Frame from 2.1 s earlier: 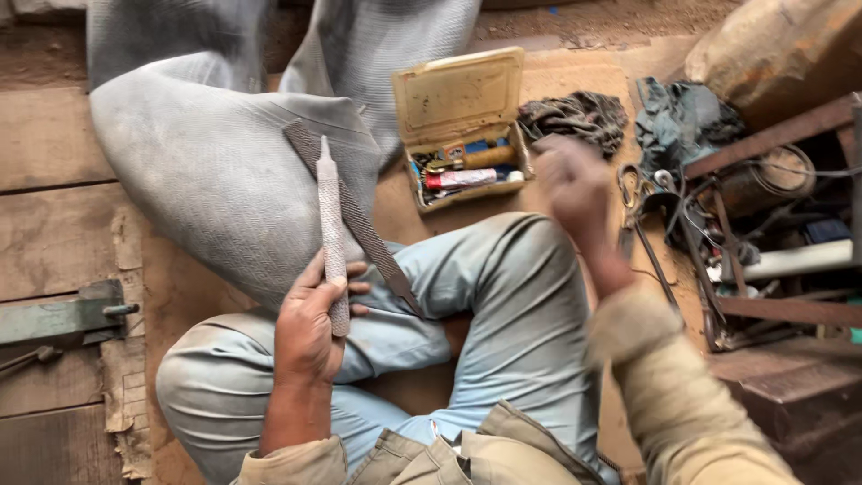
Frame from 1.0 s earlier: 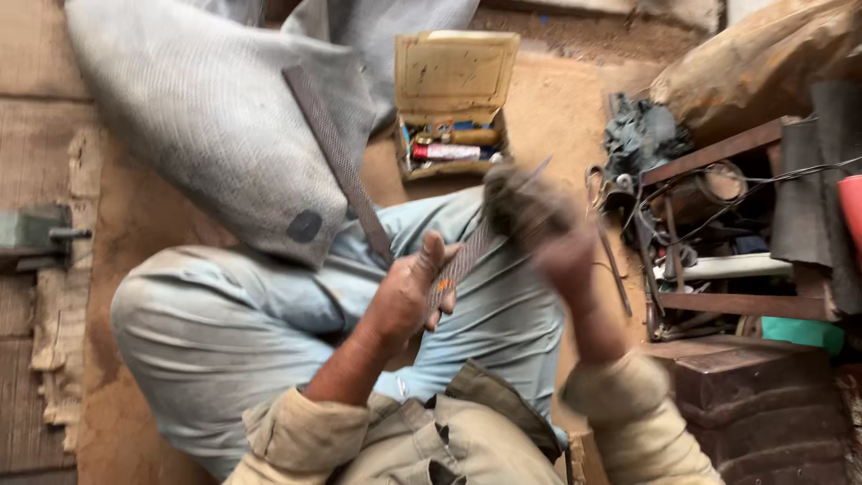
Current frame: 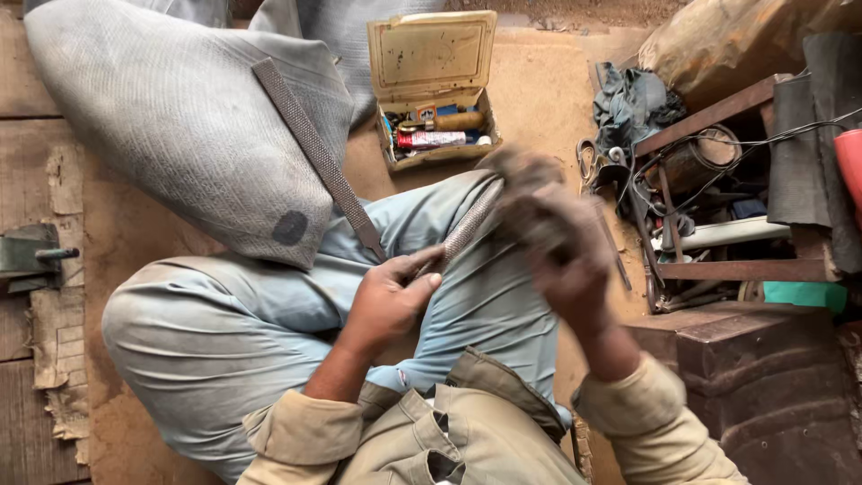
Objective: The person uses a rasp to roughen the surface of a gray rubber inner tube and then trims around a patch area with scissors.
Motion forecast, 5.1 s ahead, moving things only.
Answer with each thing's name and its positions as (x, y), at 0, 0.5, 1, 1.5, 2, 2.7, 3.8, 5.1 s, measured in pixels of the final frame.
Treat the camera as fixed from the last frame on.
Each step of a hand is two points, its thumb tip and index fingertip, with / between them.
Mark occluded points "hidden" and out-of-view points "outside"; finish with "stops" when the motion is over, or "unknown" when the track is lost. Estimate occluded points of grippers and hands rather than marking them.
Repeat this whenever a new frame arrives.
metal rasp with orange mark: (466, 232) (443, 263) (383, 241) (336, 202) (322, 213) (307, 178) (289, 163) (349, 237)
dark dirty rag: (533, 199) (579, 206) (576, 228) stops
left hand: (441, 273)/(441, 240) (413, 309)/(400, 246) (260, 273)/(284, 263) (321, 249)/(304, 224) (309, 253)/(304, 242) (315, 250)/(313, 241) (317, 252)/(317, 248) (315, 253)/(314, 252)
right hand: (531, 235)/(535, 208) (588, 196)/(592, 167) (430, 266)/(424, 252) (391, 259)/(376, 234) (369, 267)/(360, 230) (351, 237)/(343, 200) (335, 227)/(327, 188) (392, 276)/(380, 240)

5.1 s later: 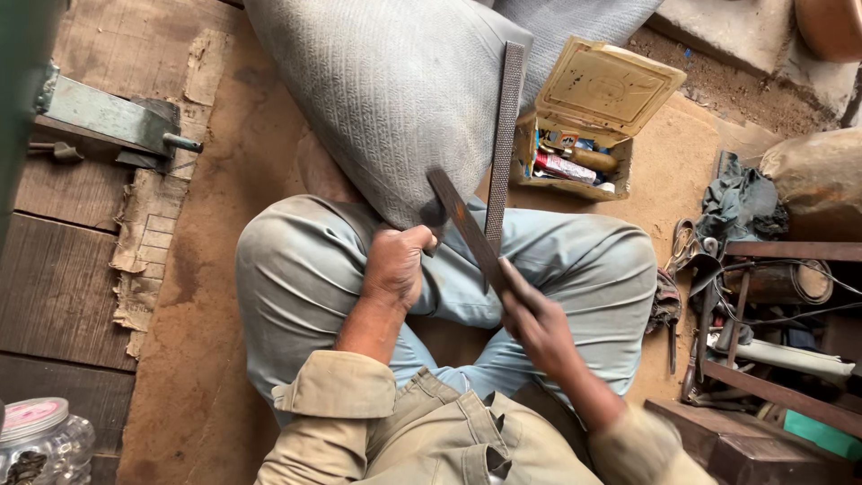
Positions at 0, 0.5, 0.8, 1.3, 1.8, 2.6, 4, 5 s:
metal rasp with orange mark: (470, 237) (466, 195) (438, 190) (466, 241) (470, 250) (430, 174) (464, 208) (432, 141)
left hand: (430, 240)/(431, 238) (429, 239)/(432, 233) (432, 238)/(435, 232) (432, 240)/(434, 238) (429, 232)/(431, 209) (432, 232)/(435, 216) stops
right hand: (501, 288)/(497, 250) (494, 254)/(492, 217) (471, 253)/(472, 215) (491, 301)/(491, 259) (498, 308)/(496, 267) (463, 250)/(465, 211) (490, 265)/(487, 231) (461, 216)/(464, 178)

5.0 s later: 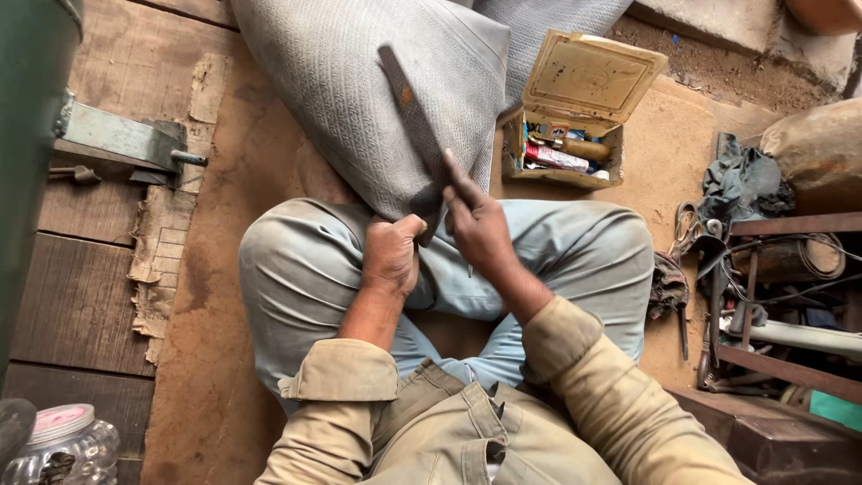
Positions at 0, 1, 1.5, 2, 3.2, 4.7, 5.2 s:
metal rasp with orange mark: (420, 132) (454, 212) (472, 246) (464, 228) (474, 248) (451, 175) (452, 166)
gray rubber inner tube: (380, 84) (387, 90) (386, 93) (387, 95) (381, 93) (400, 91) (397, 86)
left hand: (424, 223)/(426, 212) (440, 237)/(444, 230) (431, 235)/(432, 231) (432, 236)/(435, 217) (429, 237)/(432, 224) (383, 196)/(409, 211) (385, 199)/(401, 192)
right hand: (454, 204)/(454, 167) (478, 272)/(478, 236) (495, 296)/(493, 259) (490, 277)/(486, 243) (497, 295)/(494, 257) (481, 236)/(479, 203) (481, 227)/(478, 194)

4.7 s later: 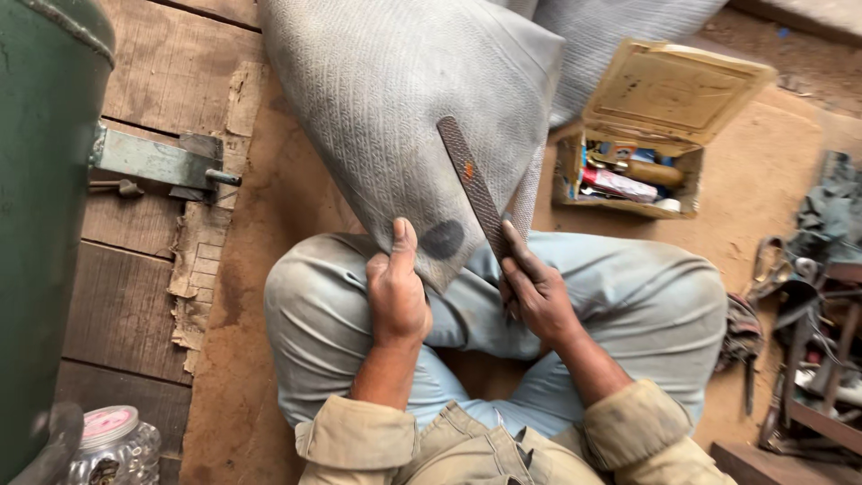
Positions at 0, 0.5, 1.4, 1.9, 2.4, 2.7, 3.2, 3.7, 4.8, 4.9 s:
metal rasp with orange mark: (477, 193) (479, 182) (488, 291) (469, 231) (449, 157) (491, 280) (490, 298) (472, 237) (430, 177) (482, 273)
gray rubber inner tube: (418, 108) (416, 99) (404, 104) (393, 116) (392, 124) (404, 117) (404, 127) stops
left hand: (397, 227)/(425, 243) (398, 231)/(417, 220) (447, 267)/(449, 253) (445, 274)/(447, 252) (446, 270)/(451, 248) (450, 268)/(453, 251) (446, 275)/(446, 256) (442, 277)/(441, 251) stops
right hand: (507, 265)/(507, 225) (508, 254)/(507, 215) (523, 354)/(522, 307) (505, 297)/(503, 256) (486, 254)/(490, 213) (514, 338)/(514, 294) (520, 350)/(516, 306) (508, 309)/(507, 267) (481, 276)/(481, 232) (516, 334)/(511, 290)

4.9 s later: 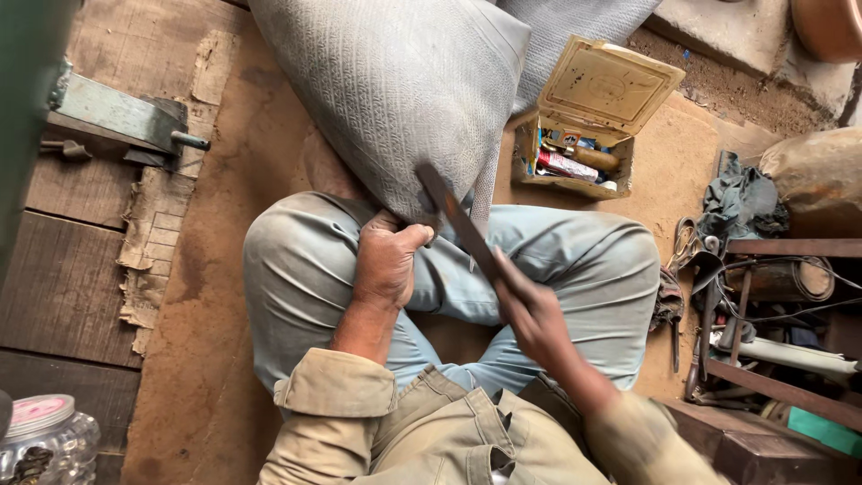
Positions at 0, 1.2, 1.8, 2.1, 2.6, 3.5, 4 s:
metal rasp with orange mark: (466, 230) (456, 191) (452, 193) (439, 186) (478, 248) (431, 145) (413, 151)
right hand: (497, 286)/(492, 246) (485, 259)/(483, 221) (484, 258)/(483, 221) (474, 256)/(475, 216) (500, 297)/(497, 261) (463, 225)/(463, 187) (455, 233)/(456, 194)

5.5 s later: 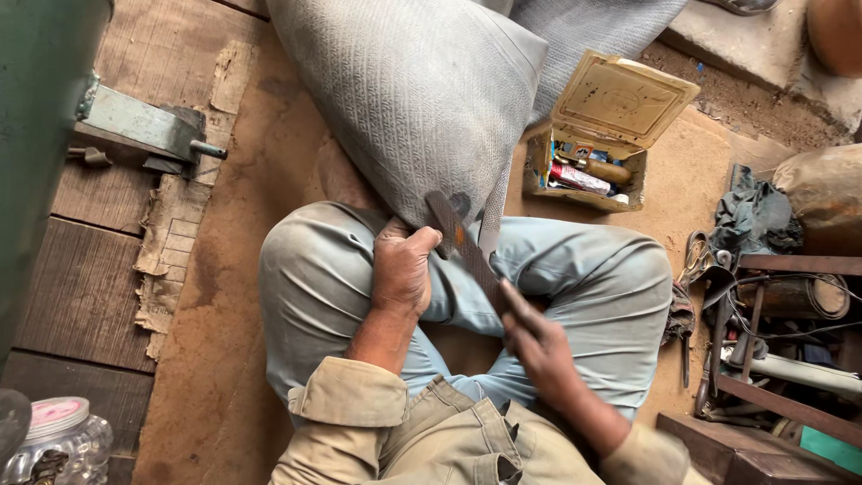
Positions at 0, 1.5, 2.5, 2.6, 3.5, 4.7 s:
metal rasp with orange mark: (471, 256) (427, 149) (487, 175) (483, 175) (480, 192) (446, 195)
gray rubber inner tube: (415, 92) (415, 97) (423, 107) (420, 106) (428, 94) (417, 101)
left hand: (435, 234)/(436, 210) (436, 238)/(440, 215) (413, 196)/(423, 189) (414, 193)/(424, 188) (454, 247)/(451, 220) (443, 239)/(441, 209)
right hand: (497, 308)/(494, 268) (461, 229)/(463, 190) (498, 225)/(496, 246) (495, 225)/(495, 246) (502, 247)/(493, 257) (469, 256)/(473, 215)

